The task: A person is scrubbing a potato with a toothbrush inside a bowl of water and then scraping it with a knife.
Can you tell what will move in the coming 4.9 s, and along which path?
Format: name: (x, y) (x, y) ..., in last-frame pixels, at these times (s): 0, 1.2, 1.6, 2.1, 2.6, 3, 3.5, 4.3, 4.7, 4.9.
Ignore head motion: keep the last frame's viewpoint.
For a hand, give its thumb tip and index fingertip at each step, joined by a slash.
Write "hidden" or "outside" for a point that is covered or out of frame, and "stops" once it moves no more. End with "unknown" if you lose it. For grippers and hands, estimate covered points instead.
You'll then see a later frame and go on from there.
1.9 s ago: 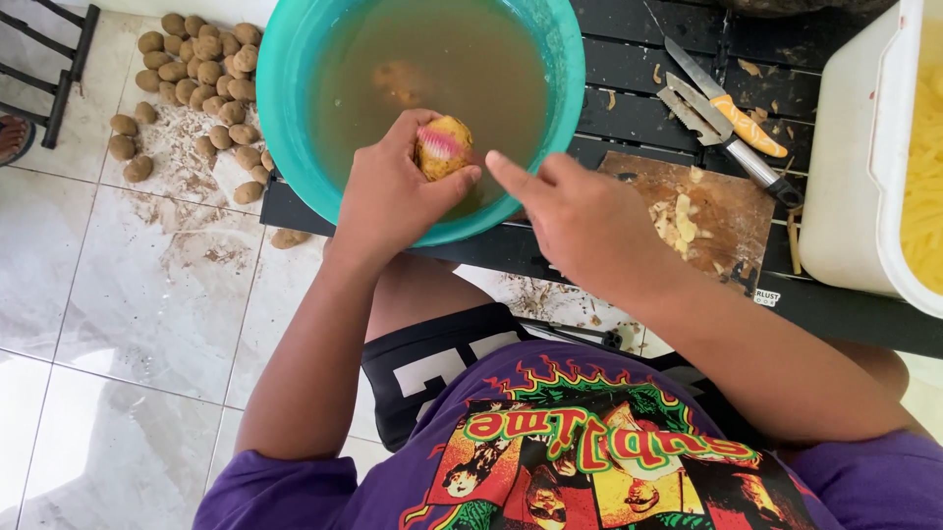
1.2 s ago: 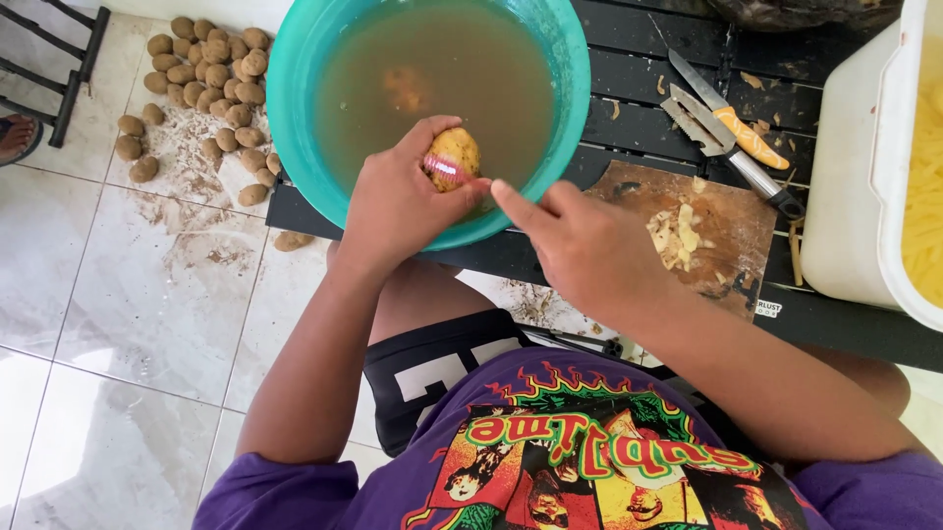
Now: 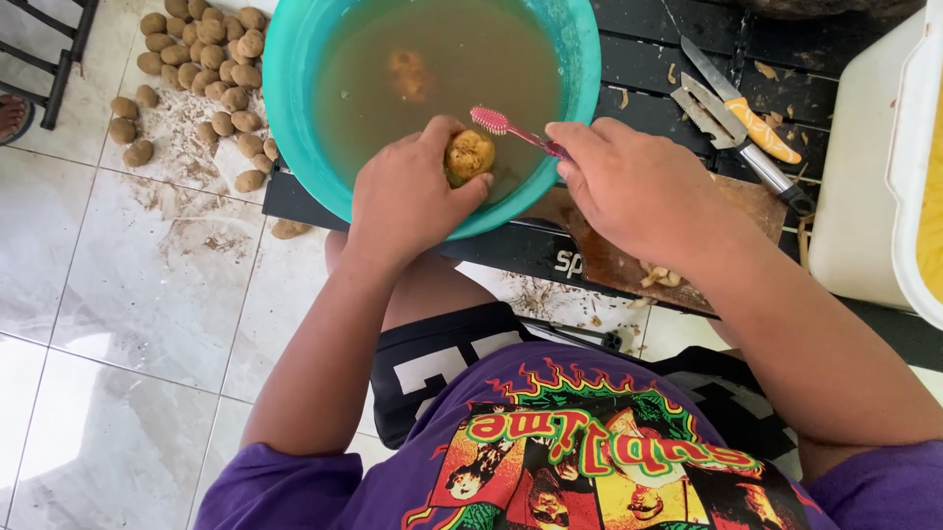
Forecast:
yellow potato: (469, 156) (449, 141) (460, 144) (455, 144) (459, 143) (450, 143) (446, 140) (462, 142) (447, 140) (447, 141)
pink toothbrush: (533, 140) (540, 108) (530, 145) (509, 154) (518, 140) (511, 148) (522, 138) (549, 75) (530, 146) (521, 152)
left hand: (481, 176)/(460, 141) (468, 180)/(459, 119) (471, 165)/(460, 129) (477, 171)/(453, 126) (478, 169)/(456, 124) (450, 140)/(458, 118) (439, 134)/(453, 118) (445, 140)/(454, 114) (418, 126)/(447, 125) (422, 122)/(447, 128)
right hand: (568, 166)/(556, 134) (557, 108)/(596, 108) (576, 168)/(562, 164) (539, 180)/(534, 176) (546, 172)/(540, 164) (543, 189)/(535, 163) (553, 176)/(546, 158) (605, 86)/(596, 95) (573, 180)/(559, 152) (561, 189)/(545, 159)

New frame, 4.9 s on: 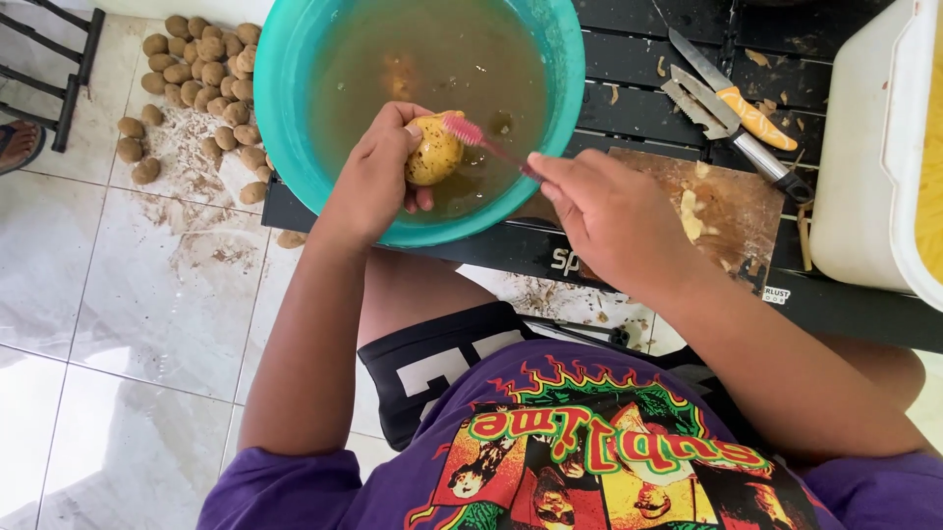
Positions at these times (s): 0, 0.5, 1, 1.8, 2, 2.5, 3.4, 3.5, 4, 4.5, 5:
yellow potato: (433, 149) (431, 142) (425, 157) (431, 158) (452, 163) (450, 159) (447, 150) (450, 149) (442, 154) (451, 135) (434, 147)
pink toothbrush: (507, 156) (534, 122) (542, 133) (541, 136) (545, 131) (549, 112) (507, 163) (496, 180) (491, 170) (490, 173) (502, 142)
left hand: (407, 131)/(433, 136) (446, 152)/(447, 130) (420, 110)/(440, 135) (463, 177)/(449, 132) (457, 191)/(452, 129) (452, 190)/(435, 148) (459, 172)/(453, 121) (460, 171)/(454, 115) (474, 190)/(441, 119) (469, 172)/(445, 102) (459, 185)/(420, 109)
right hand: (548, 190)/(532, 161) (576, 156)/(562, 129) (579, 167)/(567, 139) (580, 161)/(566, 139) (584, 156)/(571, 134) (590, 138)/(599, 139) (554, 199)/(533, 171) (549, 216)/(524, 190) (539, 213)/(516, 184) (539, 216)/(524, 184) (540, 190)/(528, 160)

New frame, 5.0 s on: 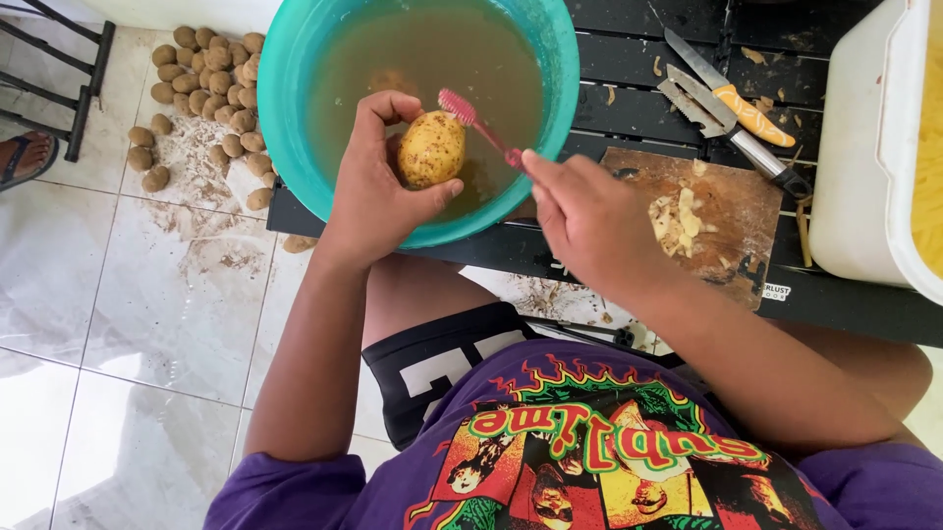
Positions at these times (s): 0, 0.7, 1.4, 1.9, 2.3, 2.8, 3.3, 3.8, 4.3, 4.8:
pink toothbrush: (498, 143) (482, 181) (498, 158) (475, 187) (496, 164) (469, 204) (504, 162) (515, 161) (533, 142) (487, 176)
left hand: (456, 185)/(417, 112) (455, 179)/(423, 113) (447, 167)/(435, 110) (453, 181)/(410, 83) (456, 184)/(420, 90) (458, 184)/(428, 97) (456, 181)/(436, 118) (451, 185)/(435, 121) (450, 188)/(436, 123) (416, 151)/(422, 100)
right hand: (536, 189)/(524, 160) (537, 211)/(507, 187) (540, 196)/(523, 172) (514, 222)/(496, 185) (534, 201)/(515, 171) (511, 236)/(488, 204) (539, 203)/(523, 169) (556, 199)/(533, 168) (567, 181)/(552, 150) (524, 219)/(505, 183)

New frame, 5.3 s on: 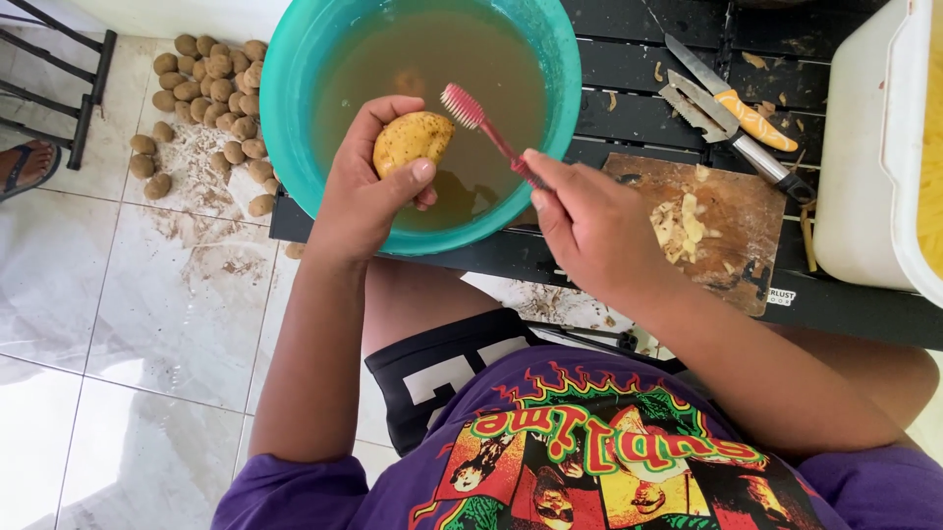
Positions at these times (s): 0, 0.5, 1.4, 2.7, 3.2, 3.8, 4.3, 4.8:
yellow potato: (411, 144) (406, 141) (460, 162) (461, 125) (454, 99) (464, 148) (465, 142) (438, 103)
pink toothbrush: (507, 149) (469, 153) (590, 61) (603, 70) stops
steel peeler knife with slotted blade: (734, 137) (734, 137) (734, 137) (734, 137) (734, 137) (734, 137) (734, 137) (715, 127)
left hand: (432, 164)/(420, 112) (370, 101)/(436, 122) (458, 175)/(455, 149) (458, 151)/(463, 100) (463, 139)/(450, 62) (471, 183)/(456, 130) (478, 171)/(443, 130) (460, 136)/(421, 70)
right hand: (542, 193)/(528, 154) (511, 192)/(493, 163) (615, 76)/(606, 52) (780, 296)/(762, 268) (768, 237)/(775, 249) (755, 173)/(747, 159) (740, 178)/(740, 161) (728, 146)/(740, 121)

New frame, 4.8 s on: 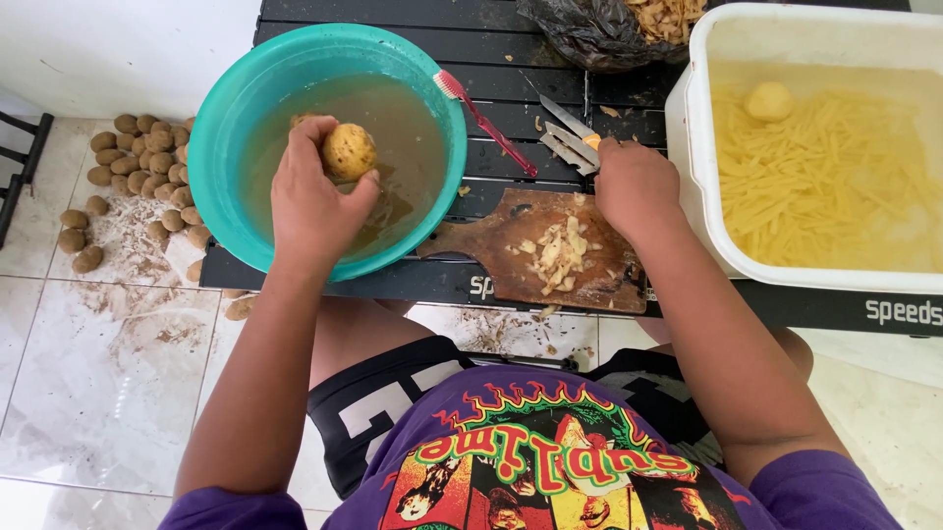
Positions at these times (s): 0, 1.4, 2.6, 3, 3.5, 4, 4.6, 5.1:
yellow potato: (348, 152) (526, 210) (524, 214) (525, 219) (522, 218) (527, 232) (515, 231) (524, 239)
steel peeler knife with slotted blade: (589, 165) (571, 260) (573, 255) (569, 243) (575, 256) (567, 243) (571, 251) (565, 233)
left hand: (370, 178)/(330, 126) (496, 184)/(537, 183) (489, 188)/(532, 187) (498, 194)/(535, 193) (493, 191)/(534, 187) (504, 204)/(541, 195) (493, 197)/(521, 192) (506, 206)/(526, 184)
right hand: (602, 179)/(608, 159) (567, 275)/(578, 250) (569, 268)/(581, 253) (565, 257)/(576, 245) (572, 268)/(583, 258) (568, 249)/(571, 247) (567, 261)/(576, 256) (566, 241)/(570, 243)

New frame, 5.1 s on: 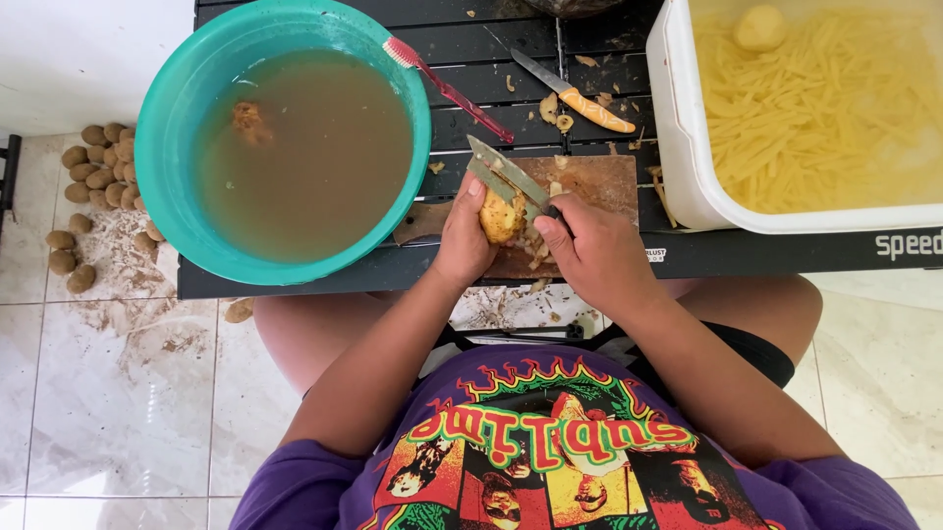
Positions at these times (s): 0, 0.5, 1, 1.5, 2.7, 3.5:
yellow potato: (502, 213) (507, 215) (509, 212) (500, 199) (514, 192) (518, 199)
steel peeler knife with slotted blade: (541, 205) (555, 213) (596, 166) (595, 178) (569, 206) (562, 198)
left hand: (478, 181)/(498, 154) (477, 185)/(500, 180) (484, 189)/(505, 181) (487, 185)/(490, 171) (543, 223)/(518, 158) (546, 224)/(523, 182)
right hand: (543, 213)/(549, 214) (556, 217)/(562, 224) (588, 176)/(604, 186) (583, 190)/(608, 191) (565, 212)/(578, 200) (557, 215)/(575, 203)

